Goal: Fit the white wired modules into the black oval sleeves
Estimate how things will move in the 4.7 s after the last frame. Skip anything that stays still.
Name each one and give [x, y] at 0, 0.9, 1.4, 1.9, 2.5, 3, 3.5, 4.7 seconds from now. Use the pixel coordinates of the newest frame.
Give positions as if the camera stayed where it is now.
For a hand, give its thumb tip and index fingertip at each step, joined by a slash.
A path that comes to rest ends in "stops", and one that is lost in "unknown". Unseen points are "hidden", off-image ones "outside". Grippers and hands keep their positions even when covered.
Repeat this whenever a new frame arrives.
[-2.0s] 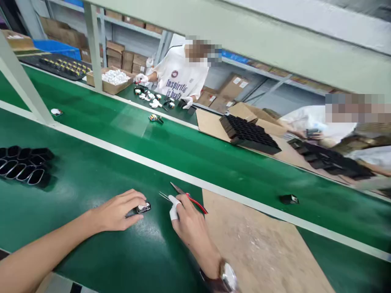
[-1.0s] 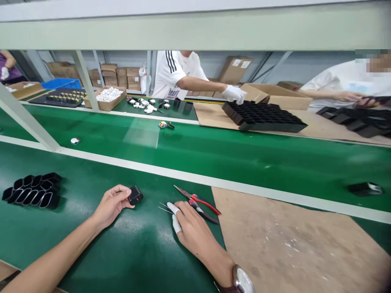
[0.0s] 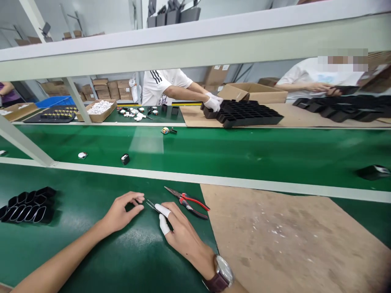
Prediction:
white wired module: [82, 155] [82, 155] [104, 159] [125, 218] [130, 216] [141, 223] [137, 222] [127, 220]
black oval sleeve: hidden hidden hidden hidden [37, 220] [119, 211] [124, 210] [121, 221]
metal tweezers: [154, 207] [161, 201] [163, 200] [154, 205] [153, 211] stops
left hand: [141, 206]/[144, 196] [121, 174]/[121, 178] [113, 160]/[110, 153] [108, 226]/[109, 202] [48, 221]/[47, 225] [122, 221]/[119, 222] [127, 223]/[127, 194] [128, 226]/[133, 205]
right hand: [165, 215]/[154, 204] [177, 212]/[165, 205] [178, 213]/[167, 208] [155, 223]/[147, 213] [134, 217]/[126, 208] [152, 223]/[137, 209] [144, 226]/[135, 214] [139, 228]/[128, 210]

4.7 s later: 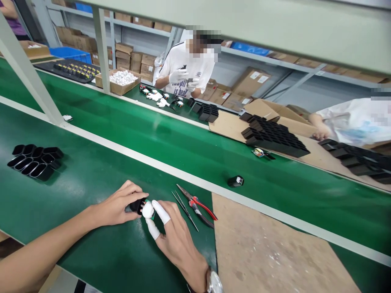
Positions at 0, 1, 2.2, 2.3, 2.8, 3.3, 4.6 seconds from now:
white wired module: [147, 209] [148, 210] [142, 205] [141, 205] [138, 205] [139, 206] [149, 141]
black oval sleeve: [136, 206] [140, 209] [136, 207] [135, 207] [131, 205] [135, 208] [149, 144]
white wired module: [67, 118] [67, 118] [67, 118] [67, 118] [67, 118] [67, 118] [151, 147]
metal tweezers: [185, 210] [185, 210] [156, 210] [153, 209] [150, 206] [168, 198] [180, 197]
left hand: [141, 212]/[152, 194] [143, 216]/[153, 201] [140, 211]/[143, 199] [140, 211]/[144, 196] [139, 212]/[142, 199] [139, 213]/[142, 202] [149, 150]/[149, 139]
right hand: [156, 220]/[152, 201] [156, 219]/[148, 202] [168, 220]/[159, 219] [166, 220]/[159, 224] [165, 217]/[157, 221] [178, 205]/[172, 198] [189, 211]/[178, 199]

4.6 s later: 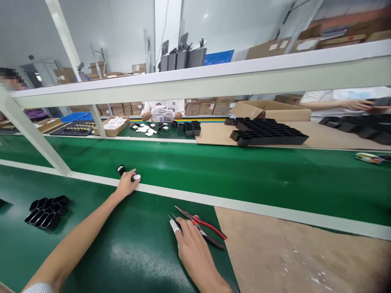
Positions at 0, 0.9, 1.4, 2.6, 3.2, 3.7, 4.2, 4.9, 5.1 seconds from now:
white wired module: [136, 177] [115, 245] [119, 243] [127, 227] [126, 226] [127, 224] [127, 226] [124, 230] [120, 230]
black oval sleeve: hidden [44, 222] [130, 233] [138, 236] [140, 239] [139, 238] [136, 241] [136, 237] [135, 237]
metal tweezers: [175, 221] [182, 235] [182, 235] [182, 235] [182, 235] [182, 235] [182, 235] [174, 225] [171, 229]
left hand: [140, 179]/[139, 170] [50, 226]/[46, 228] [135, 245]/[136, 229] [138, 242]/[144, 222] [139, 244]/[146, 226] [139, 244]/[145, 225] [141, 250]/[144, 225] [137, 246]/[141, 221] [138, 244]/[141, 230]
right hand: [186, 235]/[172, 223] [143, 253]/[139, 242] [151, 247]/[146, 233] [153, 248]/[145, 225] [153, 247]/[142, 226] [153, 247]/[143, 225] [151, 249]/[147, 247] [181, 234]/[175, 225] [185, 243]/[175, 236]

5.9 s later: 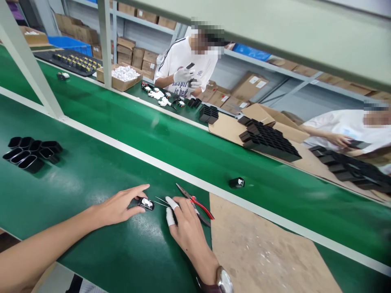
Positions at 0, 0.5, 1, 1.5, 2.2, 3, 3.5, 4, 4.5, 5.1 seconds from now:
metal tweezers: [164, 203] [177, 206] [177, 206] [177, 206] [165, 203] [164, 203] [164, 205] [161, 208] [159, 207] [157, 210]
right hand: [171, 209]/[166, 199] [150, 211]/[144, 202] [154, 214]/[146, 201] [151, 212]/[149, 197] [171, 211]/[168, 195] [173, 211]/[169, 203] [173, 211]/[168, 206] [177, 219]/[167, 215] [169, 215]/[157, 208] [171, 219]/[159, 215]

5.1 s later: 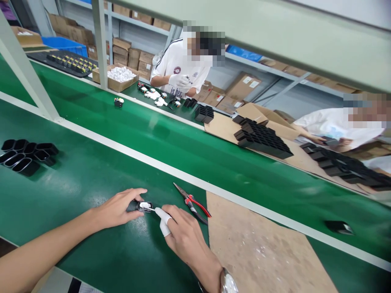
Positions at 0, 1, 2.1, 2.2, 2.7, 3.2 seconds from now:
white wired module: [145, 206] [145, 205] [148, 207] [149, 205] [149, 186] [149, 169]
black oval sleeve: [138, 207] [139, 207] [144, 208] [147, 206] [142, 189] [148, 172]
metal tweezers: [155, 210] [165, 205] [169, 204] [168, 204] [175, 195] [186, 213]
left hand: [141, 212]/[147, 191] [142, 214]/[148, 193] [143, 214]/[150, 205] [143, 213]/[152, 209] [141, 184]/[139, 181] [148, 175]/[151, 165]
right hand: [169, 218]/[157, 215] [171, 212]/[164, 202] [172, 210]/[168, 199] [177, 211]/[169, 201] [183, 209]/[175, 203] [164, 220]/[154, 211]

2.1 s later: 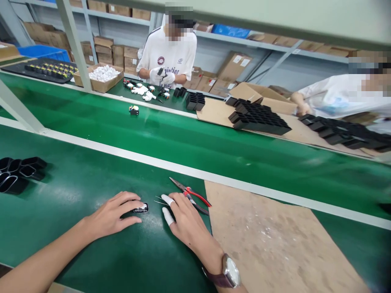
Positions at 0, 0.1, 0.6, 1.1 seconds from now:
white wired module: [141, 208] [142, 206] [141, 186] [139, 168]
black oval sleeve: [137, 209] [140, 207] [133, 190] [138, 172]
metal tweezers: [163, 201] [163, 201] [170, 191] [182, 208]
left hand: [137, 216]/[143, 205] [137, 214]/[146, 209] [131, 186]/[130, 182] [138, 175]/[140, 164]
right hand: [167, 207]/[162, 196] [173, 207]/[164, 198] [180, 203]/[171, 198] [161, 218]/[149, 211]

